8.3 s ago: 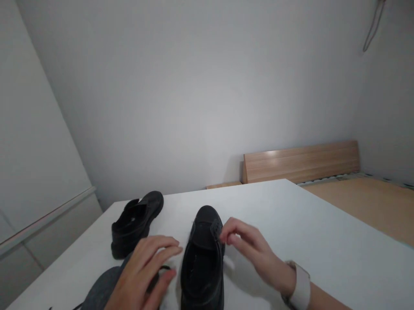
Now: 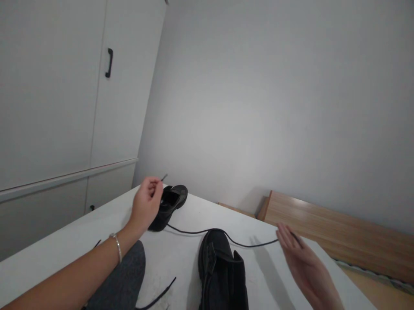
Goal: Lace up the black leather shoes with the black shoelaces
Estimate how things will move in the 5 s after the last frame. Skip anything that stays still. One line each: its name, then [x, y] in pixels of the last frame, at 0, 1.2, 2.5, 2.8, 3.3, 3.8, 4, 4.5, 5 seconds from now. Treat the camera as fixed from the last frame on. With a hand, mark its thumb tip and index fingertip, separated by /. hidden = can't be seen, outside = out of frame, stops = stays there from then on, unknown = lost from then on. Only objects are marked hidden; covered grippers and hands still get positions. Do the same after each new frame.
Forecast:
black shoelace: [220, 231] [224, 231] [227, 235] [228, 235] [229, 236] [229, 236] [228, 237] stops
left hand: [172, 186]/[171, 188] [205, 243]/[205, 247] [205, 247]/[209, 252] [205, 249]/[209, 252] [205, 248]/[214, 247] [204, 250]/[215, 247] [203, 246]/[215, 248] [213, 250]/[215, 252] [218, 235]/[219, 238]
right hand: [292, 243]/[287, 230] [240, 254]/[235, 258] [241, 259]/[238, 271] [244, 262]/[240, 275] [241, 258]/[231, 264] [239, 259]/[232, 265] [238, 255]/[228, 254] [234, 253]/[222, 255] [229, 237]/[221, 240]

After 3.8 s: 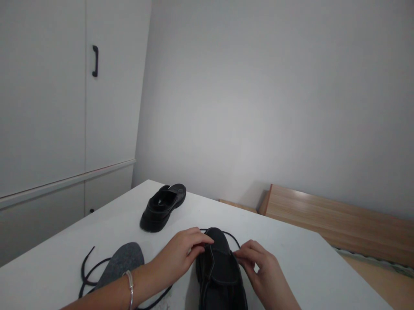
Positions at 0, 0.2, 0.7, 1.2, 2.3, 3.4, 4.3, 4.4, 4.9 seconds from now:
black shoelace: [228, 233] [227, 235] [226, 236] [225, 238] [229, 239] [232, 244] [228, 204] [227, 202] [238, 202]
black leather shoe: [221, 273] [219, 269] [216, 274] [219, 273] [219, 271] [220, 272] [217, 280] stops
left hand: [202, 249]/[213, 245] [201, 245]/[214, 247] [210, 250]/[213, 251] [215, 233]/[217, 236] [211, 244]/[208, 242] [241, 211]/[237, 218] unknown
right hand: [238, 257]/[231, 263] [237, 252]/[226, 252] [233, 251]/[221, 254] [227, 235]/[219, 238] [224, 218]/[228, 218] [230, 216]/[230, 220] [255, 117]/[260, 115] [254, 112]/[258, 110] [295, 96]/[302, 96]

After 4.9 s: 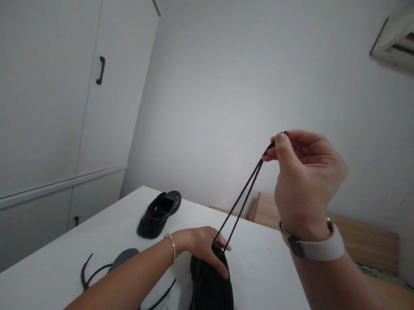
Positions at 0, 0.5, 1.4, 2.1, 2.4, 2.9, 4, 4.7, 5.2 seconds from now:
black shoelace: [239, 207] [231, 184] [220, 243] [215, 248] [215, 250] [214, 250] [216, 250] [217, 254] [247, 248]
black leather shoe: [212, 282] [211, 278] [211, 278] [211, 278] [211, 278] [211, 278] [212, 275] [212, 289] [237, 297]
left hand: [229, 275]/[231, 251] [239, 199]/[237, 202] [205, 169]/[201, 170] [180, 207]/[182, 206] [199, 247]/[201, 254] [198, 251]/[201, 256] [201, 253]/[209, 251] [205, 253]/[208, 260] [241, 184]/[239, 188]
right hand: [278, 135]/[282, 136] [236, 171]/[242, 174] [300, 171]/[306, 178] [258, 244]/[256, 244] [230, 258]/[229, 266] [230, 259]/[226, 265] [226, 277]/[218, 258] [229, 273]/[217, 268] [254, 199]/[253, 200]

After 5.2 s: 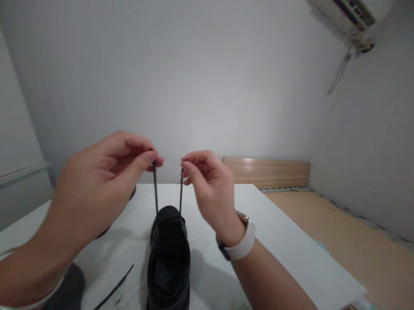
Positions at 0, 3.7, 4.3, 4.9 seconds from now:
black shoelace: [169, 219] [151, 232] [146, 206] [142, 213]
left hand: [155, 148]/[155, 153] [137, 219]/[147, 219] [150, 163]/[164, 168] [154, 162]/[151, 161]
right hand: [183, 163]/[181, 165] [342, 241]/[331, 220] [151, 173]/[146, 179] [167, 171]/[166, 165]

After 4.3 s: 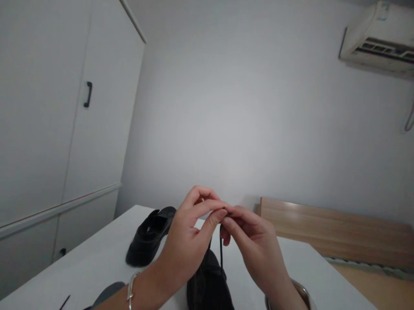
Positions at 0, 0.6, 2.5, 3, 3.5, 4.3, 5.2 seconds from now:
black shoelace: [221, 248] [216, 254] [216, 270] [216, 269] [214, 271] [215, 270] [212, 273]
black leather shoe: [210, 284] [210, 284] [210, 284] [210, 284] [210, 284] [229, 290] [225, 299]
left hand: [223, 206]/[234, 213] [224, 206]/[222, 204] [179, 221]/[175, 224] [194, 268]/[196, 275] [195, 278]/[198, 287] [204, 284]/[209, 278] [198, 289]/[203, 295]
right hand: [223, 216]/[217, 219] [233, 215]/[232, 210] [267, 238]/[267, 242] [237, 273]/[231, 277] [233, 283]/[228, 289] [227, 290]/[221, 288] [224, 288]/[215, 294]

